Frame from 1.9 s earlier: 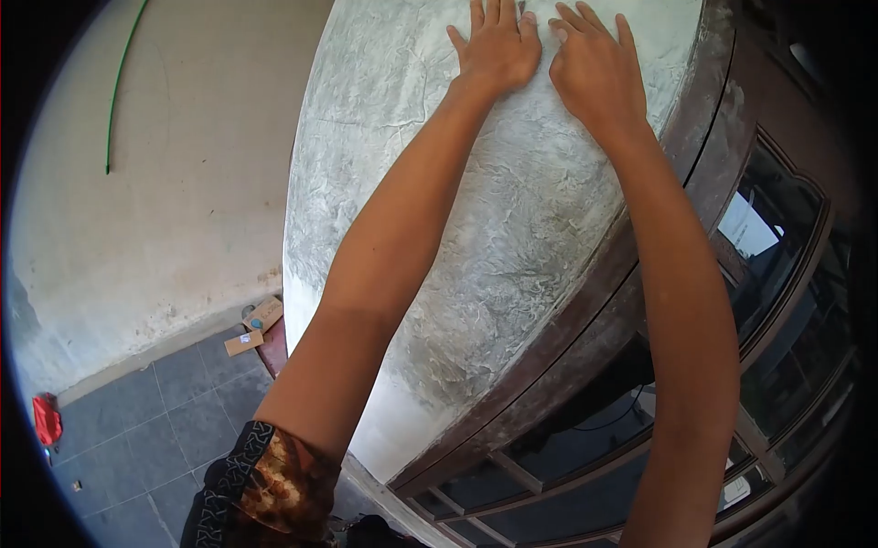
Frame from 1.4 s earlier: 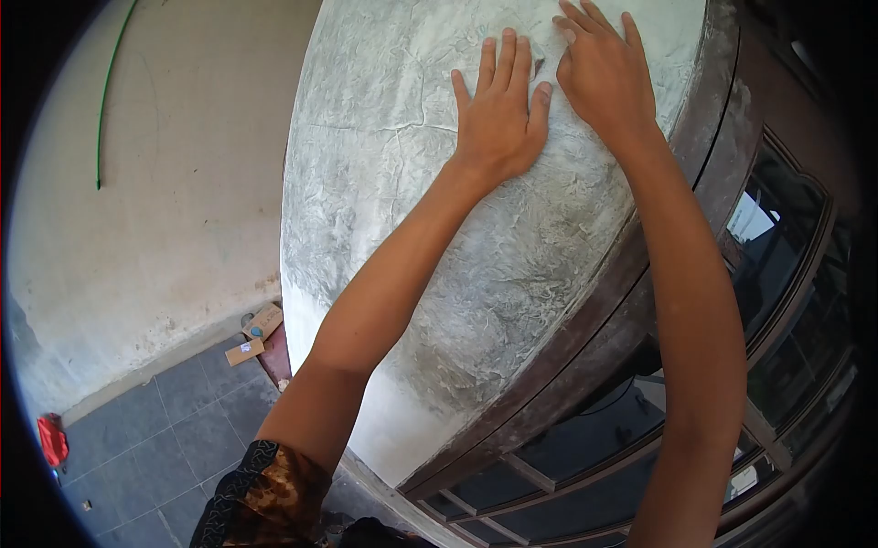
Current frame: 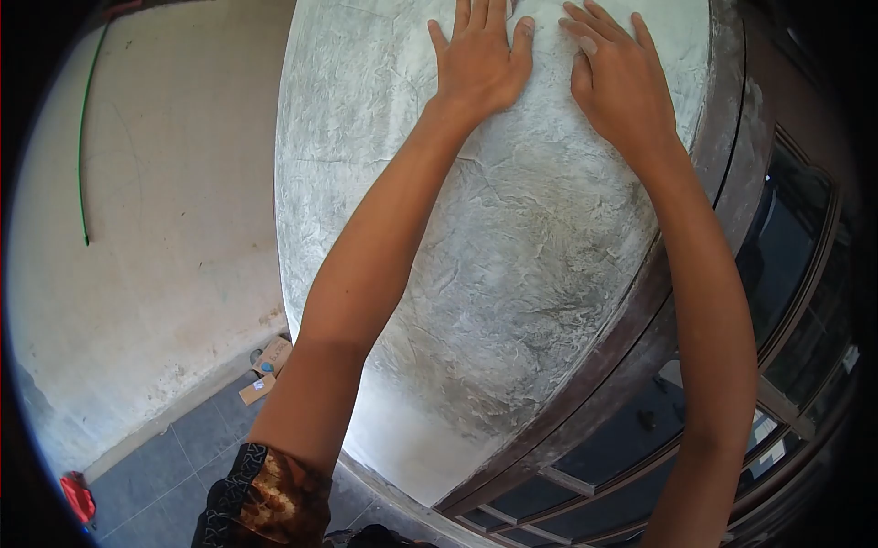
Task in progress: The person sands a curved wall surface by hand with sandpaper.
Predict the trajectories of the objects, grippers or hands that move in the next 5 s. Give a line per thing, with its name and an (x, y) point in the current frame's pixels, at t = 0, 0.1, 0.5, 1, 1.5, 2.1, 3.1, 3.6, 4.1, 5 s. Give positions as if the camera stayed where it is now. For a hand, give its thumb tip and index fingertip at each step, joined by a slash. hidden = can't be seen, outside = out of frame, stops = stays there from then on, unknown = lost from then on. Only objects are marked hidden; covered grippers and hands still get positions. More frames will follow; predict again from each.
small gray sandpaper sheet: (491, 11) (504, 66) (501, 76) (495, 40) outside (499, 76) (521, 29) (502, 52) outside (498, 18)
left hand: (531, 29)/outside (541, 101)/(510, 43) (541, 119)/(514, 55) (534, 82)/(508, 17) (534, 27)/outside (533, 126)/(517, 43) (456, 34)/outside (441, 23)/outside (437, 23)/outside (440, 27)/outside
right hand: (584, 53)/(570, 28) (582, 52)/(571, 25) (587, 51)/(571, 20) (587, 49)/(572, 20) (587, 47)/(573, 17) (589, 50)/(575, 19) (466, 43)/outside (450, 68)/(507, 12) outside (448, 43)/outside

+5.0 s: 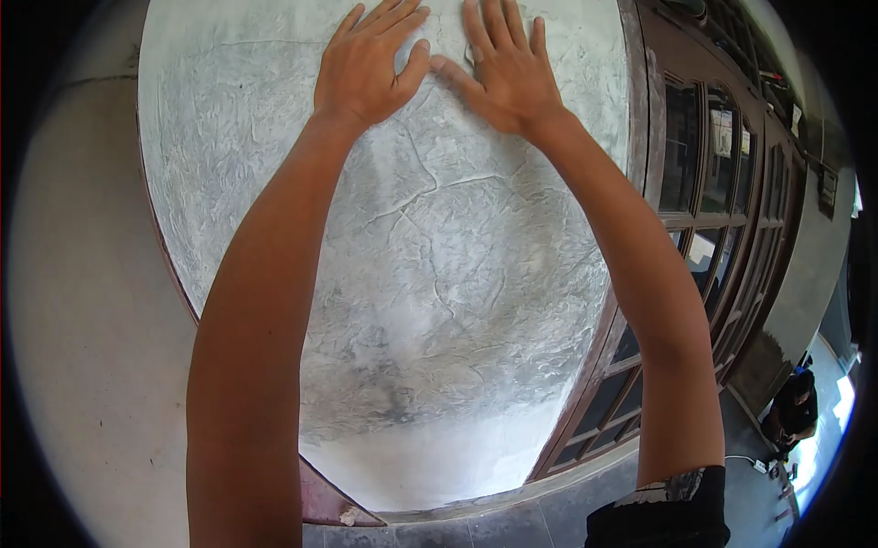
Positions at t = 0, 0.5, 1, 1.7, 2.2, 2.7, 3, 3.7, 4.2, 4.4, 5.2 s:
small gray sandpaper sheet: (491, 34) (498, 86) (500, 20) (498, 51) (500, 16) (494, 74) (505, 28) (499, 18) (517, 66) (497, 17) (493, 59)
right hand: (432, 62)/outside (441, 120)/(460, 41) (436, 29)/outside (445, 77)/(471, 6) (440, 31)/outside (435, 116)/(465, 29) (436, 47)/outside (443, 25)/outside (468, 101)/(494, 23) (441, 32)/outside unknown

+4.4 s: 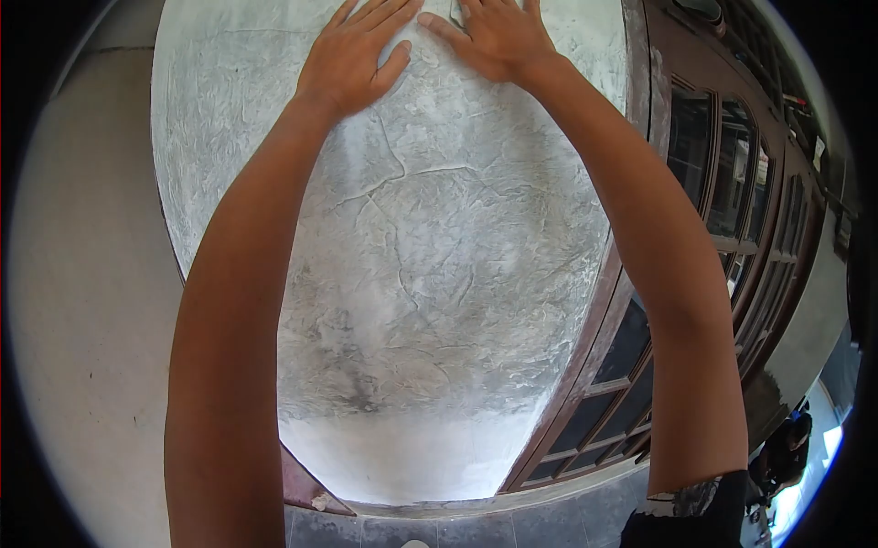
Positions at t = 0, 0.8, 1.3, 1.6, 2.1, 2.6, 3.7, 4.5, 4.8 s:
small gray sandpaper sheet: (484, 8) (473, 49) (465, 80) (486, 21) (461, 88) (485, 12) (470, 38) (486, 16) (485, 48)
left hand: (397, 46)/outside (396, 46)/outside (387, 42)/outside (387, 41)/outside (385, 41)/outside (383, 40)/outside (378, 37)/outside (378, 37)/outside (395, 44)/outside

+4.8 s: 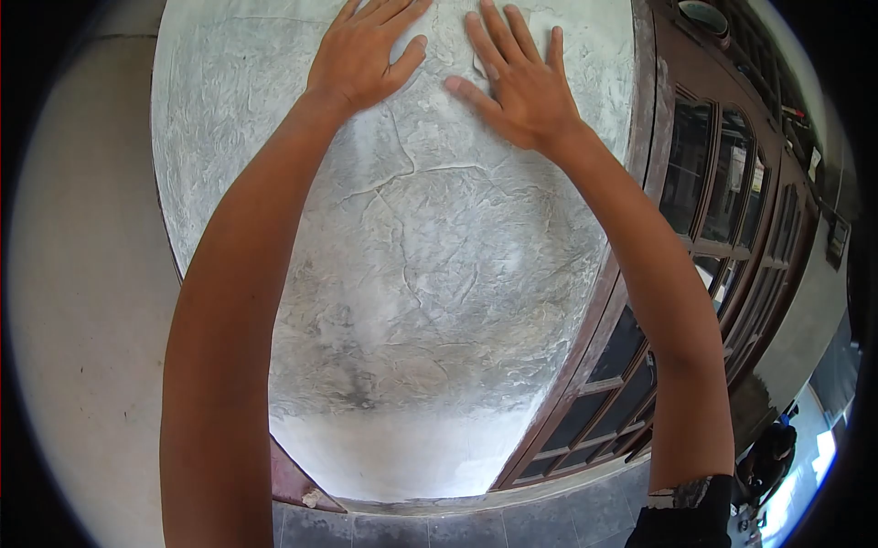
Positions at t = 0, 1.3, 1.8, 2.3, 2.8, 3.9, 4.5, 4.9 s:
small gray sandpaper sheet: (501, 49) (496, 15) (465, 72) (499, 13) (499, 21) (495, 9) (506, 85) (479, 64)
right hand: (447, 83)/(469, 12) (423, 36)/outside (397, 101)/(455, 22) (431, 32)/outside (433, 36)/outside (441, 17)/outside (447, 130)/(488, 54) (425, 116)/(460, 36)

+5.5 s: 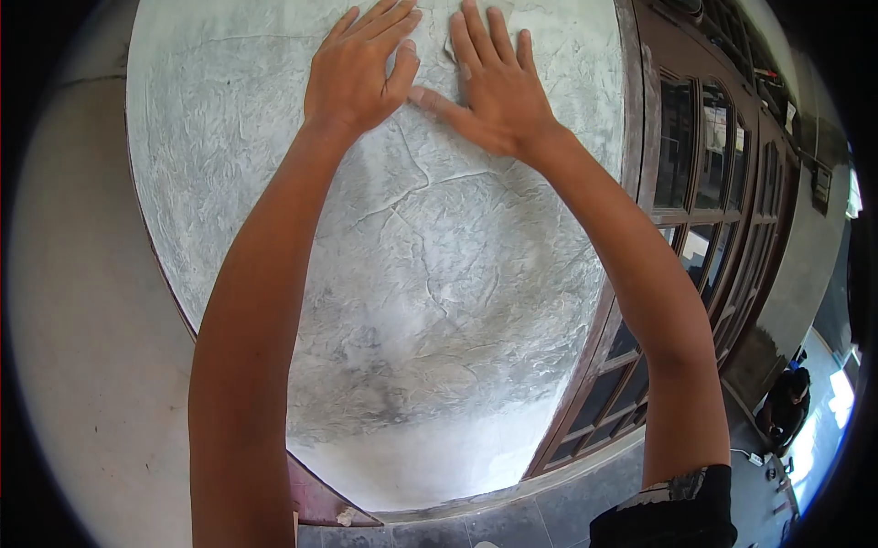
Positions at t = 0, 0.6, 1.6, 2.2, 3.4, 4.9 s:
small gray sandpaper sheet: (475, 38) (497, 17) (492, 86) (494, 24) (484, 86) (475, 95)
right hand: (409, 97)/(458, 13) (440, 60)/outside (426, 147)/(473, 64) (431, 70)/(483, 5) (415, 161)/(465, 73) (416, 157)/(454, 75)

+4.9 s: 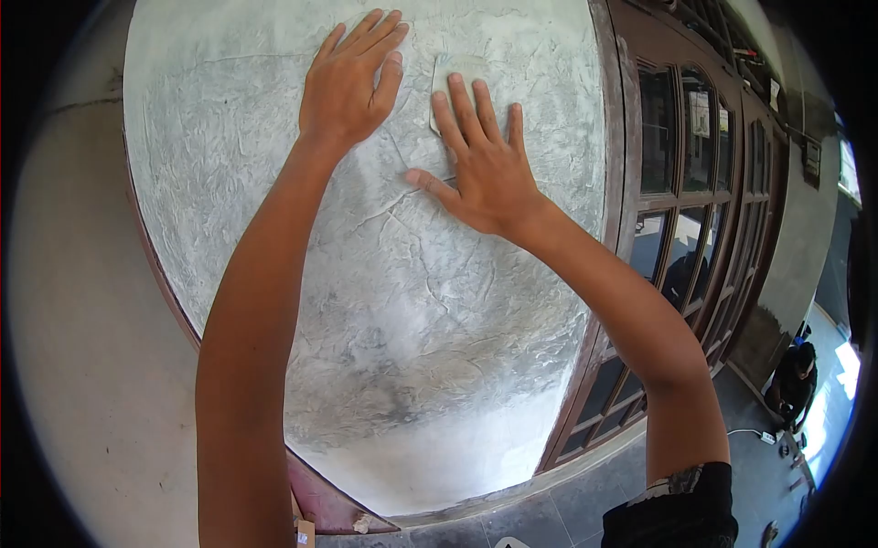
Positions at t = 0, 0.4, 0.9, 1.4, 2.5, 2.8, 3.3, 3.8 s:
small gray sandpaper sheet: (460, 100) (453, 85) (467, 24) hidden (480, 54) (487, 66) (487, 52) hidden
left hand: (391, 56)/(403, 27) (385, 55)/(395, 25) (396, 60)/(408, 26) (473, 11)/outside (510, 76)/(480, 32) (515, 79)/(485, 34) (519, 80)/(494, 34) (508, 27)/outside
right hand: (408, 162)/(439, 83) (400, 154)/(434, 71) (412, 63)/(446, 6) (497, 73)/(504, 13) (540, 57)/(531, 25) stops

